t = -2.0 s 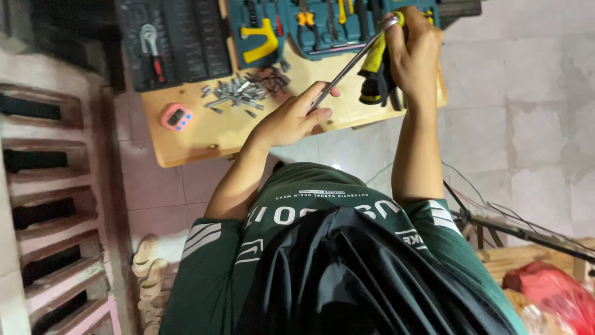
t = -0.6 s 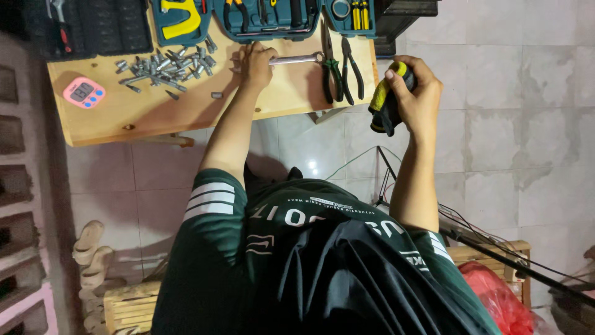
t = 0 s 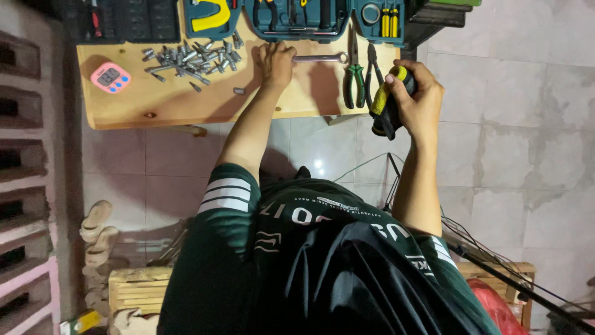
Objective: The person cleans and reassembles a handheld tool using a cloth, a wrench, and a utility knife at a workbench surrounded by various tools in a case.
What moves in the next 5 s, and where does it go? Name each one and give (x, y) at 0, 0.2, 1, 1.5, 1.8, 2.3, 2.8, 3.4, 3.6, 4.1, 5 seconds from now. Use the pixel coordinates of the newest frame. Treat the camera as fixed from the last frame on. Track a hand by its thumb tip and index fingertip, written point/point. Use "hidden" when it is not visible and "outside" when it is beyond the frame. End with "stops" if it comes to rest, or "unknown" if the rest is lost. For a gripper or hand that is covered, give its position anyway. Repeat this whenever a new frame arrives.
silver combination wrench: (312, 59) (296, 68) (369, 254) stops
yellow and black cloth: (390, 100) (381, 100) (347, 105) (298, 118) (292, 113) (322, 99) (322, 107) (303, 97) (292, 115) (284, 125) (250, 73)
small silver socket: (239, 91) (239, 91) (285, 86) (288, 94) (289, 100) (294, 113) (262, 90) (231, 92) (226, 93) (236, 106) hidden
left hand: (295, 62)/(295, 56) (283, 72)/(286, 59) (285, 96)/(282, 84) (287, 102)/(290, 93) (273, 104)/(279, 87) (286, 120)/(293, 105) (265, 105)/(266, 89) (260, 98)/(254, 87) (264, 99)/(252, 91) (273, 126)/(258, 113) (221, 69)/(256, 54)
right hand: (389, 76)/(397, 65) (381, 76)/(388, 64) (345, 83)/(367, 68) (302, 95)/(303, 80) (287, 111)/(292, 87) (344, 88)/(336, 30) (337, 111)/(352, 63) (326, 96)/(353, 81) (336, 131)/(344, 42) (311, 134)/(313, 64) (250, 137)/(243, 123)

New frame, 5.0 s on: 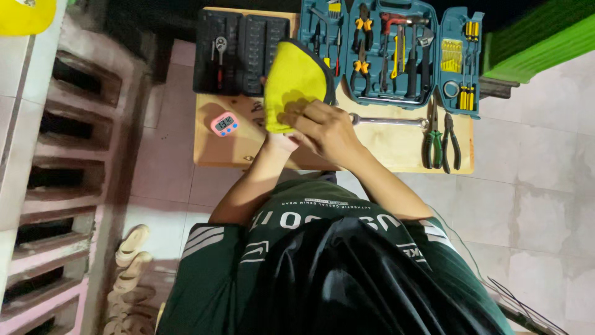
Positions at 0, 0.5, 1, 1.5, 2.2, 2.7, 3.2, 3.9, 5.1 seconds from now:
yellow and black cloth: (296, 84) (318, 94) (339, 77) (334, 91) (334, 99) (326, 104) (322, 104) (329, 107) (329, 103)
small silver socket: hidden hidden (295, 86) (306, 85) (309, 90) (310, 92) (306, 88) (306, 91) (310, 93)
left hand: (270, 86)/(298, 76) (315, 98)/(318, 80) (291, 88)/(300, 67) (302, 91)/(302, 74) (300, 93)/(302, 80) (311, 101)/(308, 86) (305, 97)/(299, 84) (300, 96)/(296, 83) (306, 102)/(302, 87)
right hand: (294, 130)/(290, 115) (321, 86)/(341, 50) (336, 88)/(350, 63) (344, 100)/(338, 64) (339, 109)/(341, 77) (325, 121)/(325, 84) (324, 125)/(319, 89) (326, 117)/(327, 86) (327, 121)/(329, 95)

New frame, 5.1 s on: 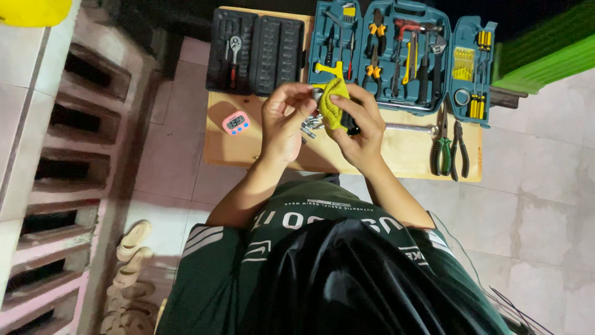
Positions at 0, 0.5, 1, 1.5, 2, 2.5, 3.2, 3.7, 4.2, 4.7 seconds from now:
yellow and black cloth: (336, 105) (343, 106) (344, 107) (350, 106) (346, 108) (343, 108) (346, 108) (343, 109) stops
small silver socket: (317, 95) (325, 96) (328, 97) (333, 100) (328, 99) (328, 101) (329, 100) (326, 98) (328, 98) (330, 103)
left hand: (313, 104)/(309, 89) (322, 111)/(323, 92) (324, 108)/(324, 91) (329, 111)/(333, 97) (322, 104)/(331, 91) (327, 113)/(326, 95) (325, 108)/(329, 92) (321, 104)/(321, 91) (327, 110)/(322, 94) (334, 115)/(326, 98)
right hand: (333, 123)/(336, 97) (340, 120)/(344, 95) (341, 122)/(346, 98) (349, 118)/(353, 93) (342, 117)/(348, 94) (344, 121)/(347, 98) (346, 119)/(350, 94) (343, 119)/(345, 94) (341, 120)/(347, 96) (339, 116)/(346, 94)

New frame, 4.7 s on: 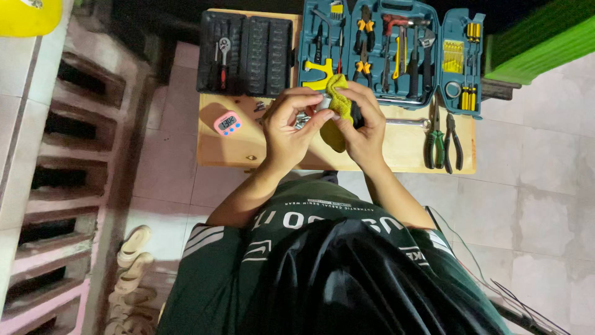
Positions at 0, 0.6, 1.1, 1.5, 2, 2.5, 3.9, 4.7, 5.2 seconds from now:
small silver socket: (324, 101) (324, 100) (321, 99) (320, 95) (325, 98) (322, 95) (317, 91) (330, 102) (328, 109)
left hand: (328, 113)/(319, 97) (320, 109)/(320, 96) (321, 110)/(319, 92) (315, 103)/(316, 87) (323, 110)/(325, 87) (321, 103)/(319, 86) (310, 96)/(309, 82) (328, 113)/(328, 93) (327, 113)/(328, 101)
right hand: (334, 114)/(340, 92) (341, 116)/(344, 94) (335, 119)/(339, 95) (334, 120)/(338, 96) (341, 118)/(343, 93) (339, 120)/(342, 96) (326, 130)/(325, 106) (343, 116)/(347, 93) (344, 121)/(349, 98)

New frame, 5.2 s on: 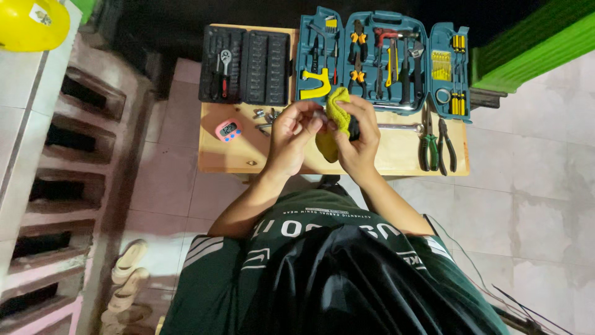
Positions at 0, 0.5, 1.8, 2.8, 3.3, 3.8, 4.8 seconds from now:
yellow and black cloth: (336, 121) (348, 125) (338, 132) (323, 123) (323, 124) (319, 120) (321, 117)
small silver socket: (321, 115) (333, 123) (321, 123) (309, 111) (309, 109) (305, 107) (308, 103)
left hand: (320, 119)/(321, 108) (330, 123)/(330, 123) (323, 127)/(326, 127) (309, 117)/(311, 104) (307, 113)/(307, 101) (307, 118)/(303, 103) (305, 112)/(306, 97)
right hand: (336, 127)/(340, 104) (348, 130)/(351, 109) (339, 137)/(339, 116) (325, 133)/(325, 109) (325, 130)/(325, 107) (319, 130)/(322, 108) (321, 117)/(324, 96)

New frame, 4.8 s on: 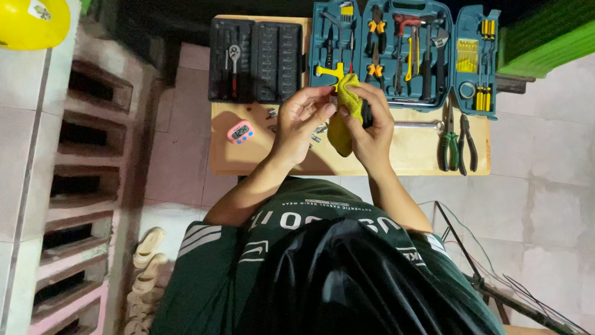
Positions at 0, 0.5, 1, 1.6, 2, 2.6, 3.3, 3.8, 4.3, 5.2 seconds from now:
small silver socket: (333, 98) (326, 98) (321, 98) (325, 100) (322, 99) (324, 97) (325, 96) (321, 100) (324, 104) (328, 103)
left hand: (329, 107)/(331, 91) (321, 103)/(321, 86) (317, 105)/(314, 94) (320, 109)/(319, 95) (317, 103)/(318, 88) (322, 107)/(323, 89) (320, 103)/(322, 86) (316, 102)/(314, 87) (318, 108)/(321, 96) (324, 109)/(321, 89)
right hand: (346, 113)/(350, 91) (338, 116)/(342, 95) (335, 122)/(340, 100) (339, 116)/(340, 92) (339, 118)/(339, 94) (339, 114)/(342, 92) (340, 116)/(341, 92) (338, 118)/(339, 96) (343, 128)/(338, 101) (342, 117)/(344, 94)

